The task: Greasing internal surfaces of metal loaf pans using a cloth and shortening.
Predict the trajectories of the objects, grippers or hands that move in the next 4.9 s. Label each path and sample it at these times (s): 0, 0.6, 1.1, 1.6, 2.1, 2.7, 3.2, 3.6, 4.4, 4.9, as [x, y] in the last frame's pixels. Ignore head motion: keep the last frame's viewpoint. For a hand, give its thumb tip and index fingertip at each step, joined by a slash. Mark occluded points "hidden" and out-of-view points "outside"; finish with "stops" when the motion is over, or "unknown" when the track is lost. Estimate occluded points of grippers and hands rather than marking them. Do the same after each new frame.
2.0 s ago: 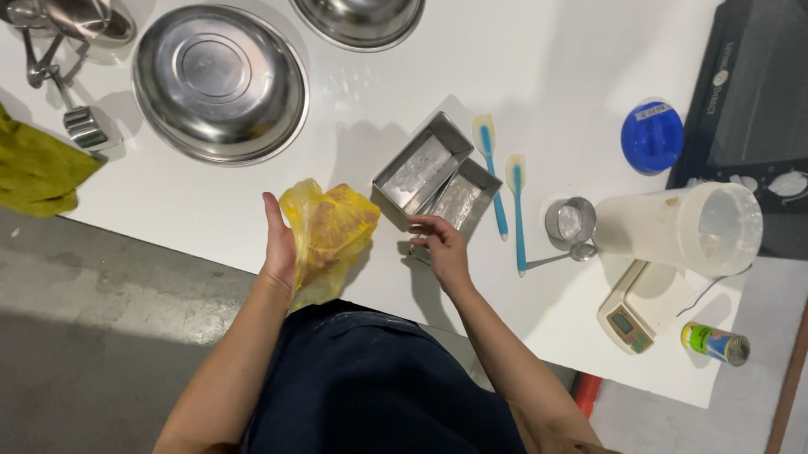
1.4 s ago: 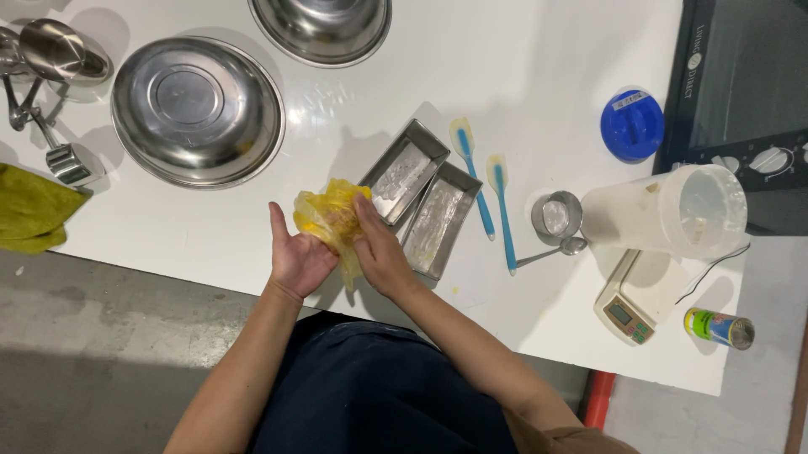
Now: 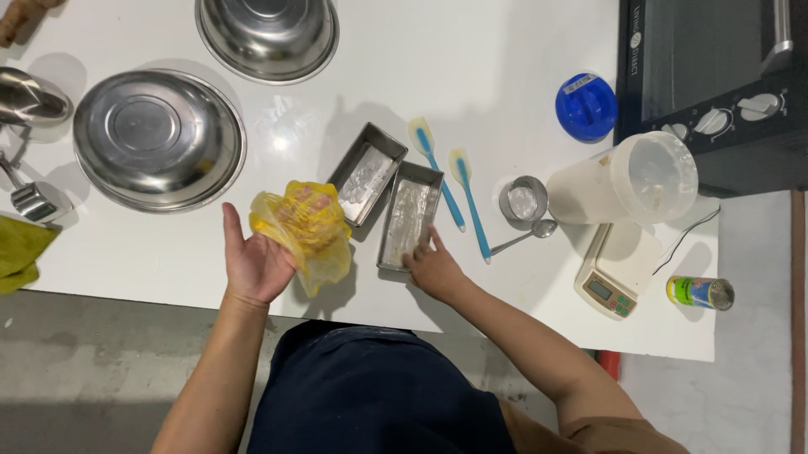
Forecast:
yellow greasy plastic bag: [307, 230] [405, 240] [460, 215] [471, 198] [372, 218] [386, 226] [435, 222] [395, 234] [445, 232] [461, 258]
metal loaf pan: [365, 174] [365, 174] [365, 174] [350, 174] [405, 195] [428, 198] [400, 209] [427, 221] [437, 186] [451, 221]
left hand: [221, 204]/[301, 189] [320, 154]/[405, 180] [321, 195]/[315, 204] [319, 190]/[290, 170] [352, 172]/[335, 140] [374, 181]/[363, 129] [368, 178]/[361, 139] [356, 174]/[364, 169] [396, 210]/[371, 156] [410, 242]/[394, 168]
right hand: [411, 275]/[408, 253] [427, 201]/[407, 201] [460, 187]/[441, 181] [475, 179]/[454, 166] [363, 225]/[348, 213] [375, 252]/[372, 228] [452, 213]/[420, 184] [408, 225]/[390, 193] [483, 199]/[438, 186] [511, 189]/[453, 181]

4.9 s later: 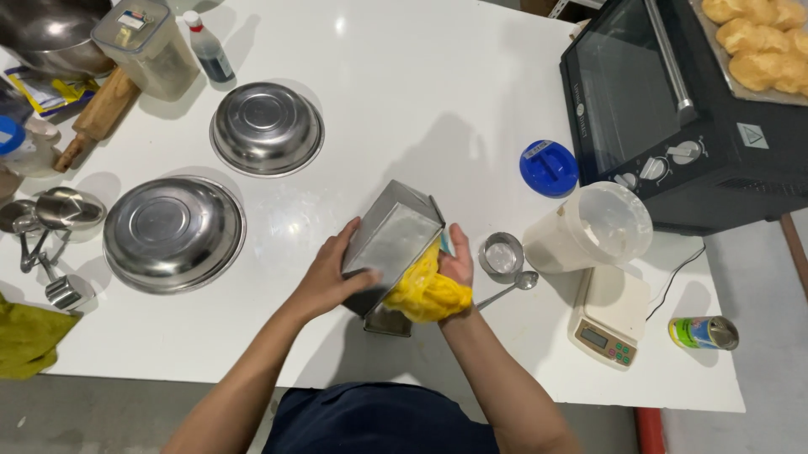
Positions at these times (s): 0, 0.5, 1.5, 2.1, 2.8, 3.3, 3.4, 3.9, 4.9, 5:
yellow greasy plastic bag: [425, 290] [412, 293] [370, 290] [420, 211] [419, 279] [401, 251] [384, 272] [364, 333] [354, 303] [350, 310]
metal loaf pan: [391, 245] [384, 247] [332, 217] [350, 240] [326, 225] [327, 260] [336, 259] [365, 245] [352, 226] [352, 227]
left hand: [377, 280]/[360, 219] [376, 267]/[353, 221] [316, 224]/[327, 222] [331, 231]/[341, 245] [294, 213]/[315, 226] [292, 221]/[326, 250] [284, 216]/[332, 256] [348, 242]/[347, 222] [335, 222]/[349, 207] [339, 225]/[347, 203]
right hand: [460, 224]/[408, 222] [431, 238]/[399, 235] [397, 287]/[376, 284] [385, 248]/[380, 242] [448, 254]/[431, 250] [413, 267]/[399, 267] [390, 277]/[387, 284] [378, 274]/[364, 269] [351, 280]/[344, 285] [353, 269]/[345, 276]

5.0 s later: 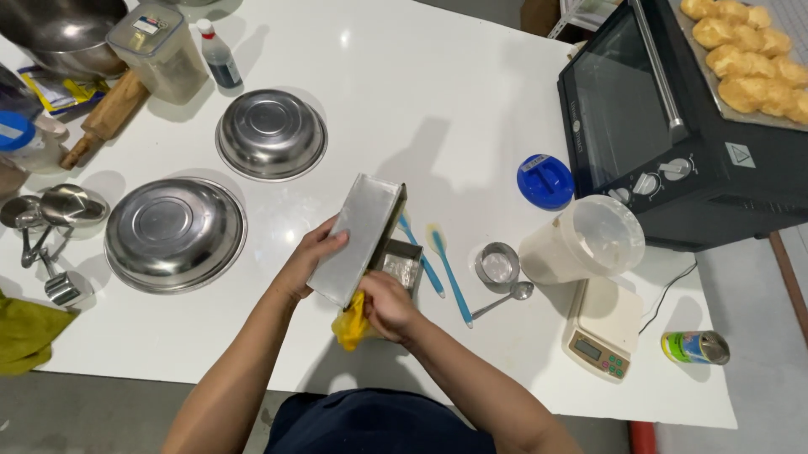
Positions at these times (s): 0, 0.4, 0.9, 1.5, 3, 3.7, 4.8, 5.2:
yellow greasy plastic bag: [352, 322] [400, 271] [357, 285] [508, 249] [410, 246] [389, 273] [475, 294] [463, 263]
metal loaf pan: [359, 240] [327, 223] [346, 225] [297, 225] [361, 242] [343, 231] [311, 258] [311, 258]
left hand: [346, 237]/[354, 216] [312, 225]/[319, 202] [323, 225]/[340, 217] [286, 219]/[321, 212] [327, 241]/[354, 243] [306, 228]/[333, 229] [369, 317]/[366, 319] [454, 303]/[452, 284]
right hand: [357, 281]/[349, 288] [420, 244]/[393, 233] [367, 266]/[348, 261] [546, 251]/[526, 217] [358, 255]/[364, 240] [411, 249]/[387, 241] [511, 285]/[484, 273] [498, 270]/[467, 254]

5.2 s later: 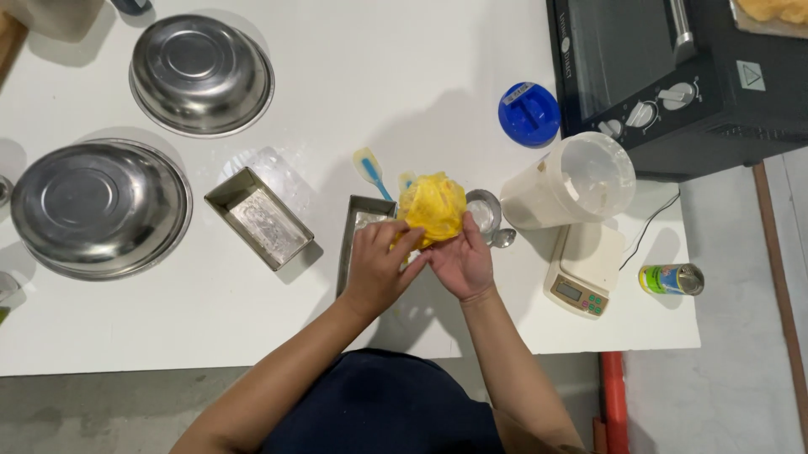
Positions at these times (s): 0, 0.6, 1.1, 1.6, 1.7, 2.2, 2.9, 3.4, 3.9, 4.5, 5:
yellow greasy plastic bag: [431, 209] [437, 195] [437, 200] [445, 215] [437, 217] [419, 218] [437, 211] [460, 235] [440, 246] [399, 247] [415, 223]
metal loaf pan: [365, 230] [365, 230] [365, 230] [365, 230] [365, 230] [365, 230] [365, 230] [365, 230] [369, 251] [391, 218] [389, 219]
left hand: [423, 255]/[419, 235] [421, 234]/[421, 222] [433, 244]/[430, 232] [428, 226]/[419, 216] [424, 220]/[416, 214] [400, 197]/[403, 203] [407, 273]/[422, 258] [400, 304]/[430, 300] [355, 278]/[332, 274] [363, 243]/[364, 215] [362, 232]/[382, 195]
right hand: [470, 212]/[435, 197] [473, 198]/[442, 179] [472, 197]/[440, 178] [479, 201]/[445, 178] [470, 206]/[436, 186] [462, 214]/[443, 204] [480, 211]/[447, 183] [524, 212]/[476, 179] [453, 232]/[435, 230] [377, 285]/[381, 279] [382, 238]/[391, 239]

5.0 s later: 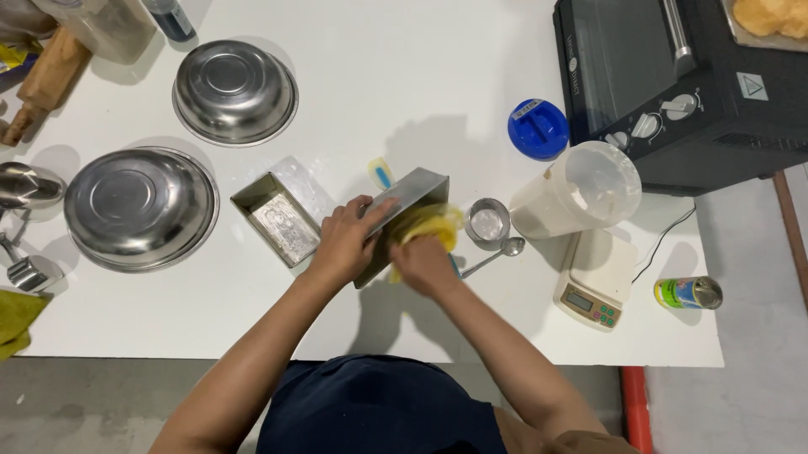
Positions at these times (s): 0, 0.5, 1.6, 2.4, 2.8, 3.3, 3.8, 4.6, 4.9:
yellow greasy plastic bag: [427, 230] [400, 235] [402, 221] [391, 243] [422, 241] [399, 221] [412, 223] [397, 207] [394, 206]
metal loaf pan: [401, 217] [408, 181] [382, 179] [394, 154] [416, 191] [398, 165] [341, 134] [379, 191] [371, 203]
left hand: [376, 234]/[397, 200] [372, 219]/[360, 169] [361, 190]/[371, 181] [338, 185]/[380, 164] [386, 218]/[387, 163] [373, 186]/[370, 142] [305, 145]/[325, 132] [343, 204]/[365, 176] [335, 216]/[353, 180]
right hand: [395, 242]/[404, 244] [383, 258]/[364, 254] [395, 249]/[376, 258] [398, 261]/[381, 250] [514, 183]/[445, 155] [408, 239]/[385, 216] [481, 216]/[438, 191] [435, 158]/[410, 143] [427, 150]/[409, 140]

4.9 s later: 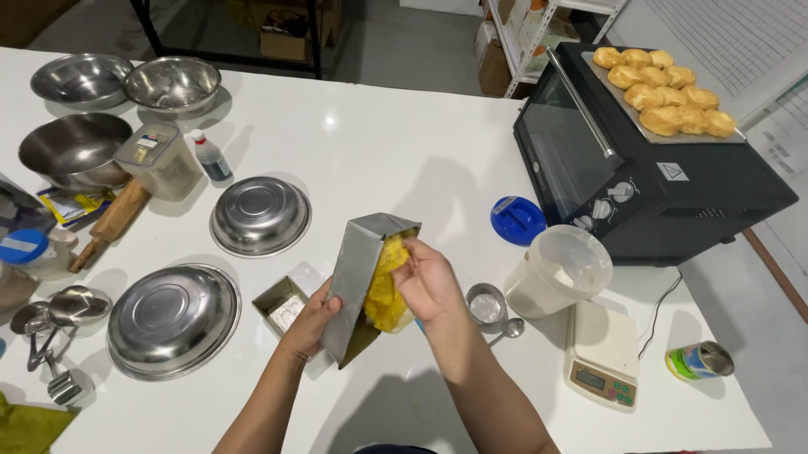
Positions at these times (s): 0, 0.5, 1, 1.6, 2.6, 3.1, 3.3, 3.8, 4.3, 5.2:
yellow greasy plastic bag: [386, 286] [462, 217] [421, 243] [439, 214] [406, 283] [408, 262] [407, 258] [492, 220] [499, 226] [359, 328]
metal loaf pan: [366, 285] [330, 269] [364, 291] [349, 285] [361, 310] [360, 314] [356, 311] [333, 286] [332, 273] [341, 257]
left hand: [336, 299]/[353, 271] [296, 279]/[329, 276] [337, 283]/[367, 297] [313, 279]/[350, 297] [342, 292]/[362, 304] [344, 290]/[366, 309] [339, 288]/[365, 308] [302, 277]/[332, 279] [285, 269]/[328, 271] [313, 264]/[309, 243]
right hand: [408, 238]/[393, 232] [501, 224]/[490, 202] [392, 262]/[387, 262] [450, 235]/[449, 239] [391, 315]/[375, 311] [397, 283]/[402, 276] [405, 274]/[402, 255] [466, 237]/[504, 208] [486, 241]/[494, 208] [368, 335]/[350, 330]

